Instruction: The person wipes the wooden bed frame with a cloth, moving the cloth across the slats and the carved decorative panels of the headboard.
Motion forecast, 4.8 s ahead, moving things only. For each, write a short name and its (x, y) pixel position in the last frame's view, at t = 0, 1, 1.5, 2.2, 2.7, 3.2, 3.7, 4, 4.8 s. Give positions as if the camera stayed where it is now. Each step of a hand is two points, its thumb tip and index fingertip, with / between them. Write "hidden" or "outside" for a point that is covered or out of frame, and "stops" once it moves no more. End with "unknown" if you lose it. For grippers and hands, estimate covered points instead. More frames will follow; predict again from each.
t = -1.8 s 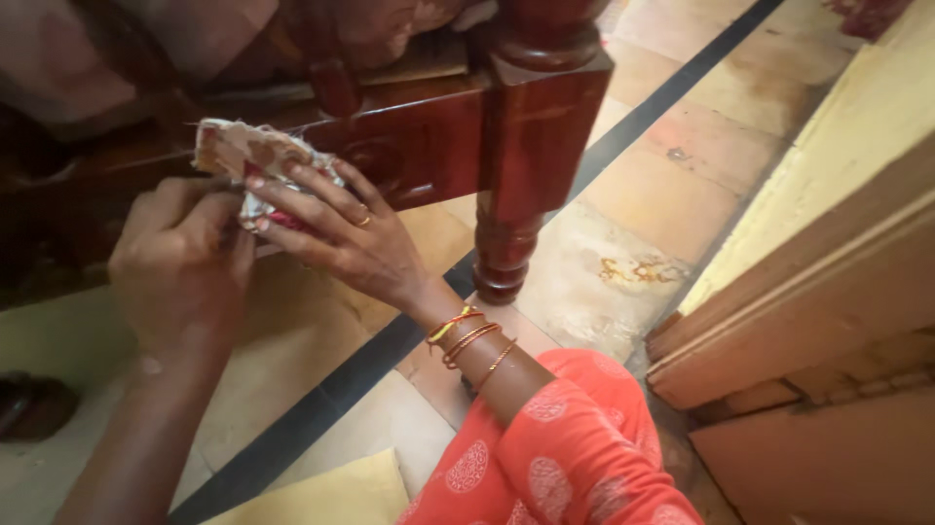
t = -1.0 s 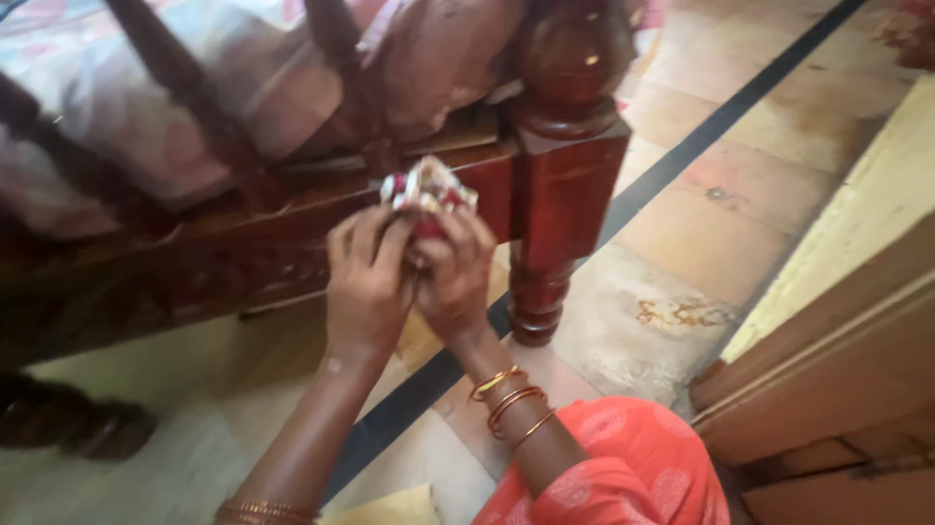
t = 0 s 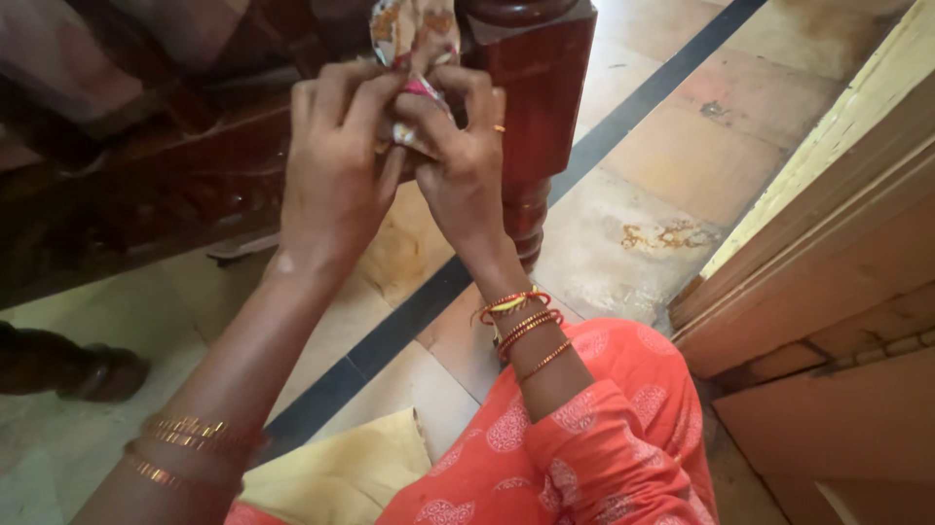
white and pink floral cloth: (413, 66) (421, 133) (406, 86) (401, 108) (337, 61) (346, 180) (281, 158) (278, 196) (230, 155)
left hand: (395, 150)/(393, 90) (417, 178)/(405, 137) (370, 150)/(376, 104) (369, 161)/(363, 121) (313, 158)/(313, 116) (316, 216)/(302, 189) (258, 203)/(243, 175) (260, 247)/(253, 213) (213, 184)/(182, 111)
right hand: (406, 150)/(402, 111) (439, 169)/(425, 133) (395, 155)/(392, 107) (383, 162)/(382, 115) (352, 172)/(336, 127) (339, 225)/(329, 187) (297, 203)/(286, 155) (293, 236)/(292, 151) (277, 176)/(233, 97)

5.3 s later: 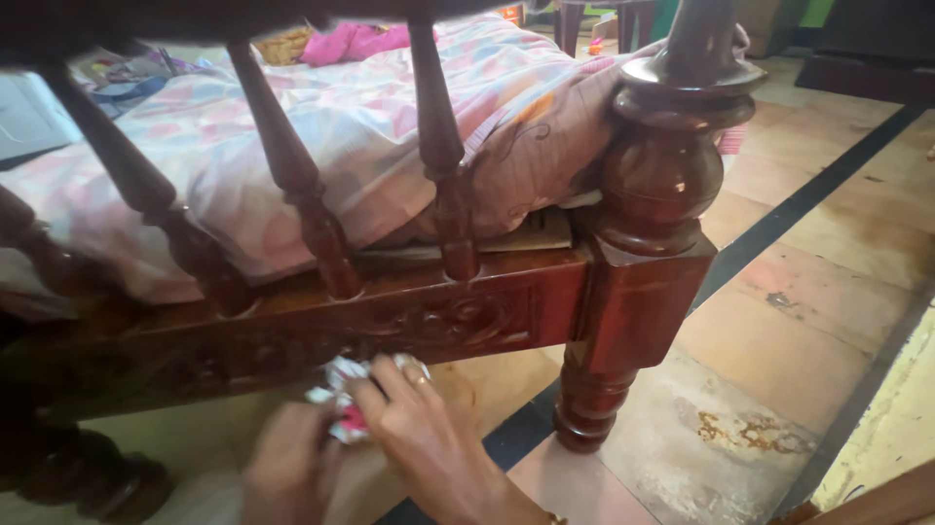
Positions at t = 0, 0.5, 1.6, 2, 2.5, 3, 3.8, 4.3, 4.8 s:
white and pink floral cloth: (348, 397) (388, 316) (402, 327) (409, 337) (518, 335) (502, 334) (342, 324) (347, 341) (204, 348)
left hand: (336, 423)/(338, 390) (358, 355)/(357, 327) (357, 365)/(363, 327) (386, 378)/(386, 327) (489, 353)/(504, 302) (483, 353)/(495, 314) (311, 359)/(322, 317) (323, 367)/(329, 320) (219, 378)/(175, 334)
right hand: (383, 415)/(357, 369) (390, 353)/(377, 308) (403, 363)/(387, 313) (424, 368)/(407, 321) (534, 344)/(529, 287) (515, 359)/(517, 298) (374, 360)/(345, 316) (353, 380)/(342, 315) (208, 369)/(165, 324)

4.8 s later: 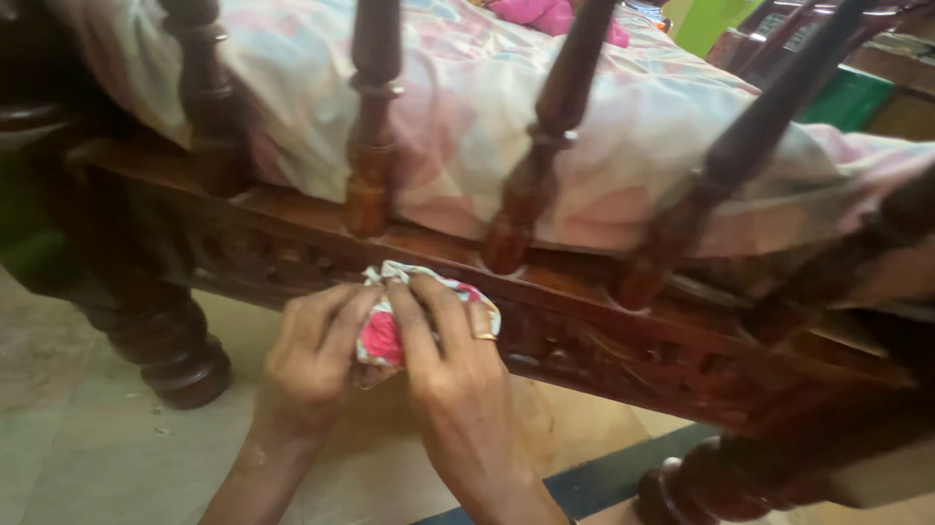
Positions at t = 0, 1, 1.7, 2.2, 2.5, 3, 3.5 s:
white and pink floral cloth: (406, 316) (389, 334) (203, 300) (309, 322) (97, 278) (282, 310) (133, 269)
left hand: (386, 349)/(372, 285) (364, 368)/(357, 302) (228, 322)/(159, 262) (327, 356)/(312, 323) (132, 296)/(67, 262) (292, 327)/(278, 278) (121, 298)/(94, 222)
right hand: (414, 348)/(398, 279) (415, 368)/(400, 306) (246, 342)/(202, 272) (350, 349)/(320, 295) (132, 334)/(68, 253) (319, 351)/(300, 278) (183, 299)/(114, 227)

